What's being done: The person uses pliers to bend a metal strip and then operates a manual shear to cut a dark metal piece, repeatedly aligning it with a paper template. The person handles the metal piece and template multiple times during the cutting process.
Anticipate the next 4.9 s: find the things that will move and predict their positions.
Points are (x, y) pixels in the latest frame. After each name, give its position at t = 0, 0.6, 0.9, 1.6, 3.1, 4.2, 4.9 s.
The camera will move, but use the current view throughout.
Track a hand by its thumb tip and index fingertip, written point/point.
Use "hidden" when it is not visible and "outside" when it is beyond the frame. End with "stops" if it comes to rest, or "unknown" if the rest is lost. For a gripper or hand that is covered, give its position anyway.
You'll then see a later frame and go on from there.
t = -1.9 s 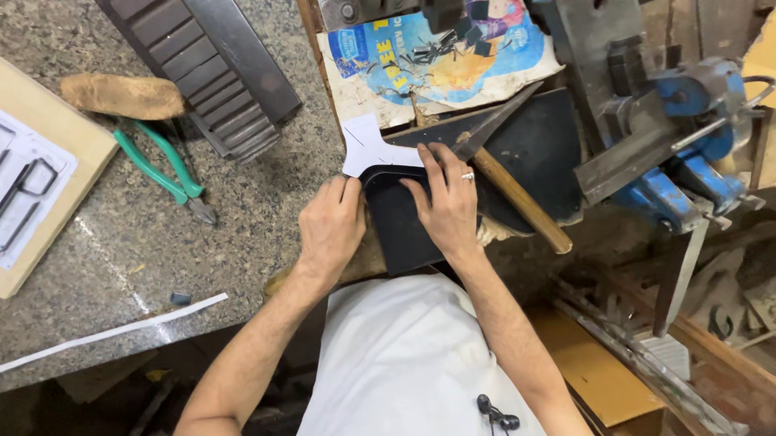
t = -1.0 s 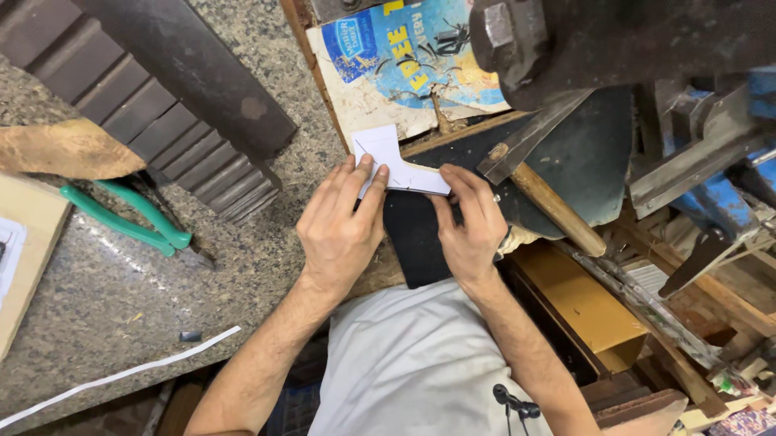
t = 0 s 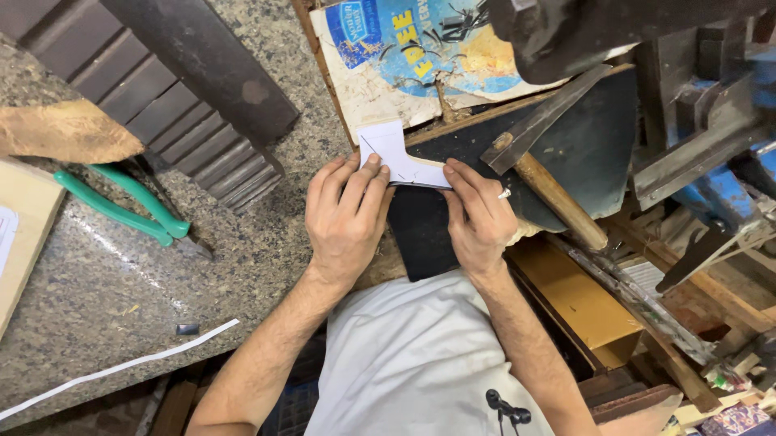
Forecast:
bent dark metal strip: (404, 185) (400, 187) (407, 202) (546, 273) outside outside (730, 263)
white Y-shaped template: (393, 159) (394, 163) (404, 147) stops
wooden-handled hammer: (546, 188) (546, 188) (546, 188) (629, 243) outside (769, 286) (676, 293)
left hand: (388, 189)/(384, 169) (379, 202)/(381, 179) (387, 222)/(386, 210) (529, 301)/(534, 281) (765, 258)/(771, 245) (766, 254)/outside (711, 292)/(729, 266)
right hand: (445, 188)/(448, 169) (449, 185)/(446, 171) (456, 198)/(457, 193) (656, 270)/(628, 245) outside (773, 302)/outside (667, 316)/(714, 284)

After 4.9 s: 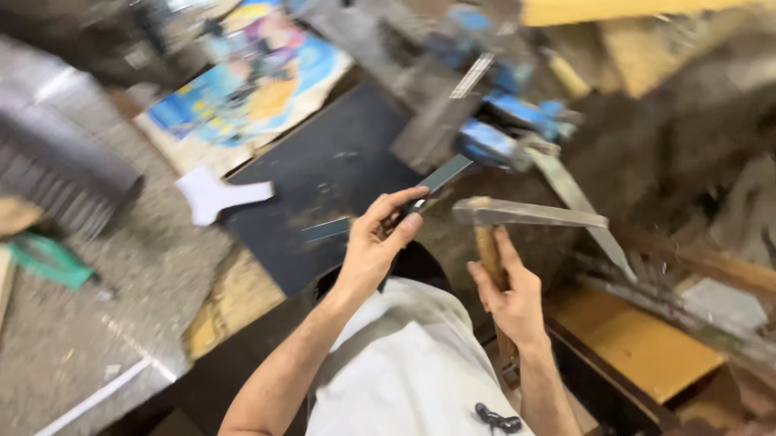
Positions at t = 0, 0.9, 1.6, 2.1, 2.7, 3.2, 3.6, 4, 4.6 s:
bent dark metal strip: (420, 191) (212, 204) (214, 201) (212, 197) (203, 197) (200, 205) (207, 207) (204, 206) (195, 200)
wooden-handled hammer: (491, 248) (356, 202) stops
left hand: (418, 220)/(424, 194) (199, 216)/(190, 205) (199, 207)/(183, 188) (198, 204)/(183, 186) (196, 205)/(183, 187) (189, 220)/(164, 195) (187, 238)/(180, 217) (183, 234)/(177, 215) (175, 237)/(167, 216)
right hand: (474, 269)/(498, 225) (244, 207)/(232, 175) (256, 196)/(245, 175) (256, 193)/(239, 166) (230, 199)/(202, 168) (237, 204)/(211, 180) (236, 203)/(212, 180) (232, 201)/(208, 178) (271, 227)/(264, 182)

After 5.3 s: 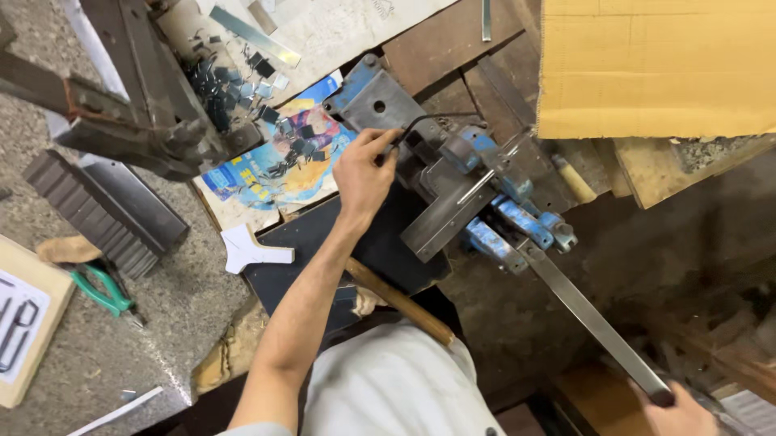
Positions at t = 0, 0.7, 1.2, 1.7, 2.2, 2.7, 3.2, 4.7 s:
bent dark metal strip: (420, 119) (441, 121) (436, 118) (411, 128) (403, 134) (359, 244) (275, 317) (206, 301)
white Y-shaped template: (249, 251) (249, 251) (249, 251) (249, 251) (249, 251) (249, 251) (249, 251) (251, 320)
long steel lever of blue bench machine: (594, 321) (599, 312) (597, 322) (590, 313) (586, 301) (605, 285) stops
left hand: (397, 151)/(398, 130) (411, 145)/(415, 128) (405, 145)/(411, 130) (390, 150)/(399, 136) (382, 141)/(399, 127) (340, 260)/(354, 256) (274, 323)/(260, 291) (231, 344)/(213, 311)
right hand: (630, 372)/(652, 373) (642, 363)/(656, 359) (628, 364)/(638, 356) (619, 354)/(629, 345) (619, 360)/(629, 351) (480, 301)/(502, 276) (285, 325)/(281, 312) (261, 353)/(268, 285)

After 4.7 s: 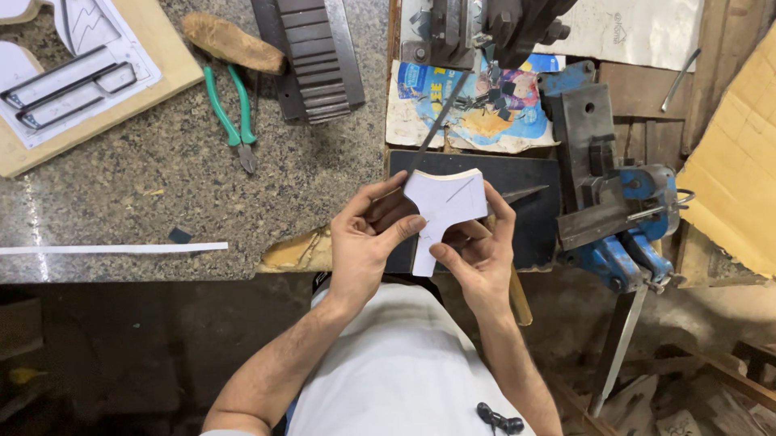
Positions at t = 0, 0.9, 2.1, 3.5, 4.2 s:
bent dark metal strip: (417, 161) (425, 192) (378, 169) (697, 337) (695, 350)
white Y-shaped template: (441, 208) (454, 224) (441, 172) (622, 206) (622, 206)
wooden-handled hammer: (512, 260) (512, 260) (512, 260) (672, 405) (679, 368)
left hand: (419, 219)/(404, 176) (427, 224)/(419, 193) (382, 179)/(383, 164) (701, 339)/(672, 343) (702, 343)/(687, 357)
right hand: (432, 246)/(485, 185) (444, 260)/(494, 208) (449, 205)/(477, 175) (707, 418)/(729, 413) (710, 383)/(734, 371)

